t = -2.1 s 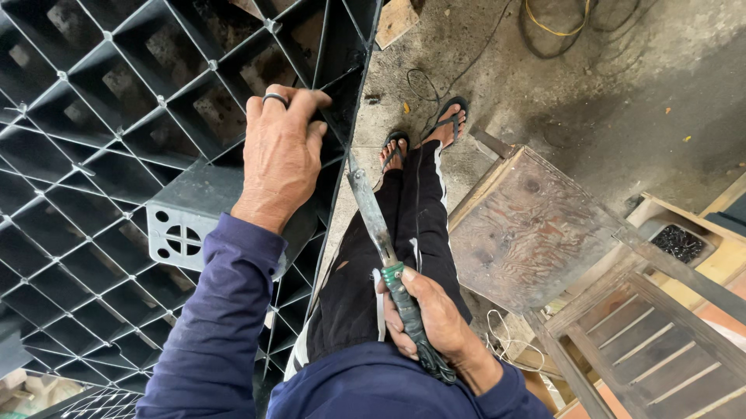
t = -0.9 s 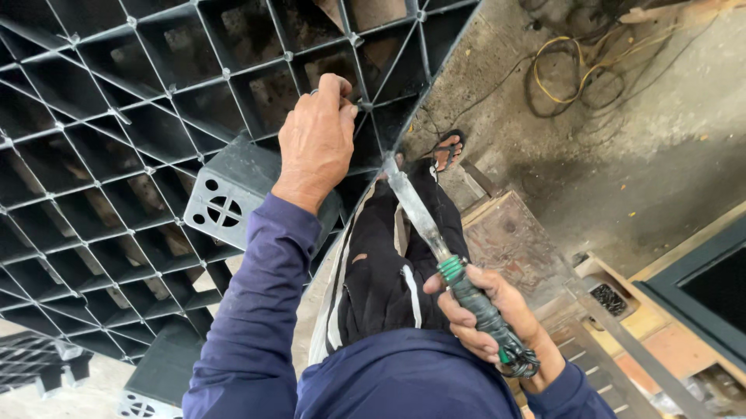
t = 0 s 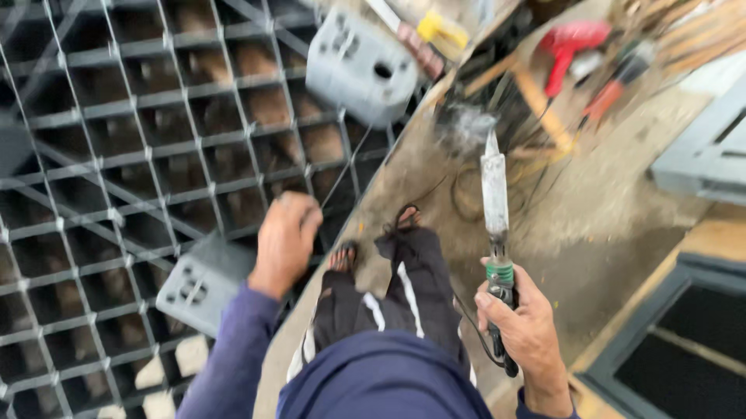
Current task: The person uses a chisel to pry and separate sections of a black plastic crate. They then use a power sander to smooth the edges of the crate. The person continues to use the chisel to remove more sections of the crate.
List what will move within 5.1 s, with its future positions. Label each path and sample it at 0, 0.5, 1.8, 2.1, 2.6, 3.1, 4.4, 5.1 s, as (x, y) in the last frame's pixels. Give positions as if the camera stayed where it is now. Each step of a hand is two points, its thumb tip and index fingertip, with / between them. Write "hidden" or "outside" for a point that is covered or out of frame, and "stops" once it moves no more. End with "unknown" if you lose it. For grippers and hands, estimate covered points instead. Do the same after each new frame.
green-handled soldering iron with a chisel tip: (499, 270) (563, 101) outside outside stops
large black plastic lattice crate (pallet): (128, 175) (128, 175) (128, 175) (128, 175) (128, 175) (128, 175) (128, 175) (345, 288)
left hand: (317, 214)/(313, 208) (523, 147)/(520, 133) outside outside (620, 17)/(609, 4) (635, 50)/(624, 40) (443, 259)/(428, 249) (468, 234)/(454, 223)
right hand: (480, 295)/(484, 262) (574, 97)/(596, 54) outside outside (629, 17)/outside (652, 43)/(637, 20) (461, 168)/(438, 150) (484, 91)/(470, 89)

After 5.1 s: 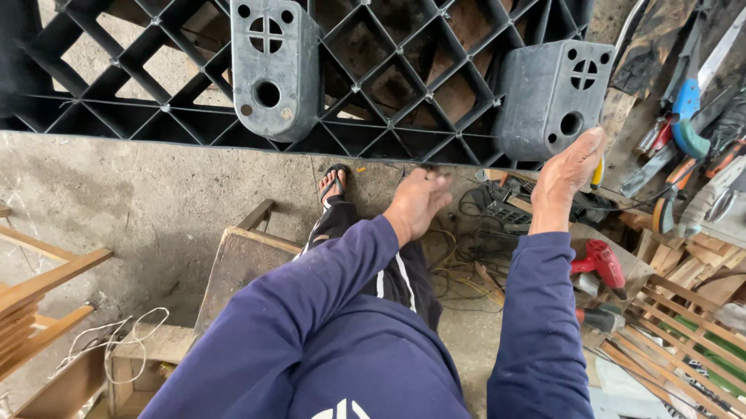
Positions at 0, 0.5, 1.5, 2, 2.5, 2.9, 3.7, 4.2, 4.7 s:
large black plastic lattice crate (pallet): (338, 64) (375, 43) (389, 35) outside outside outside outside outside outside
left hand: (442, 179)/(441, 166) (440, 140)/(418, 119) (375, 144)/(347, 143) (301, 54)/(240, 57) (209, 64)/(184, 51) (249, 39)/(187, 7) (461, 74)/(450, 61) (416, 93)/(409, 81) (396, 151)/(390, 123)
right hand: (597, 133)/(585, 125) (600, 88)/(600, 76) (554, 52)/(579, 26) (563, 56)/(567, 53) (456, 120)/(466, 118) (389, 141)/(398, 120) (454, 137)/(447, 130) (481, 120)/(474, 112) (493, 2)/outside

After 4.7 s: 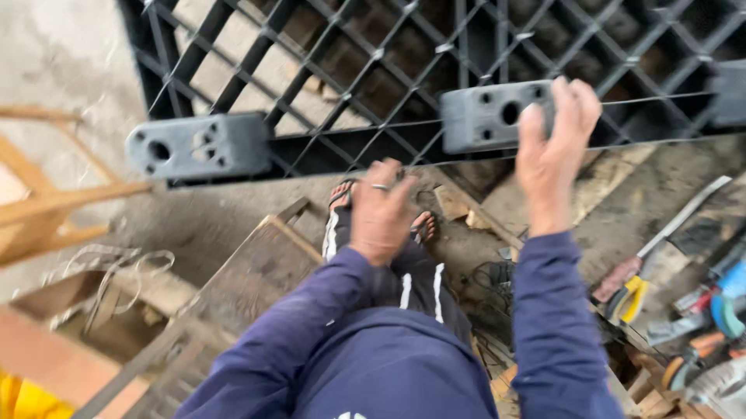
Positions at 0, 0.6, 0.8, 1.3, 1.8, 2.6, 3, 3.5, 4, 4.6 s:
large black plastic lattice crate (pallet): (431, 52) (407, 74) (392, 63) (462, 56) (477, 103) (433, 116) (407, 115) (396, 102) (376, 64) (394, 47)
left hand: (407, 206)/(409, 181) (386, 168)/(396, 173) (365, 172)/(377, 177) (298, 175)/(312, 177) (559, 298)/(556, 265) (513, 317)/(509, 281) (423, 303)/(423, 280) (292, 154)/(283, 140) (279, 136)/(248, 107) (285, 143)/(228, 103)
right hand: (530, 112)/(555, 86) (528, 86)/(522, 82) (512, 103)/(511, 93) (435, 164)/(442, 142) (670, 245)/(679, 233) (554, 320)/(554, 323) (456, 326)/(459, 321) (321, 215)/(325, 202) (457, 81)/(478, 51) (467, 78)/(489, 43)

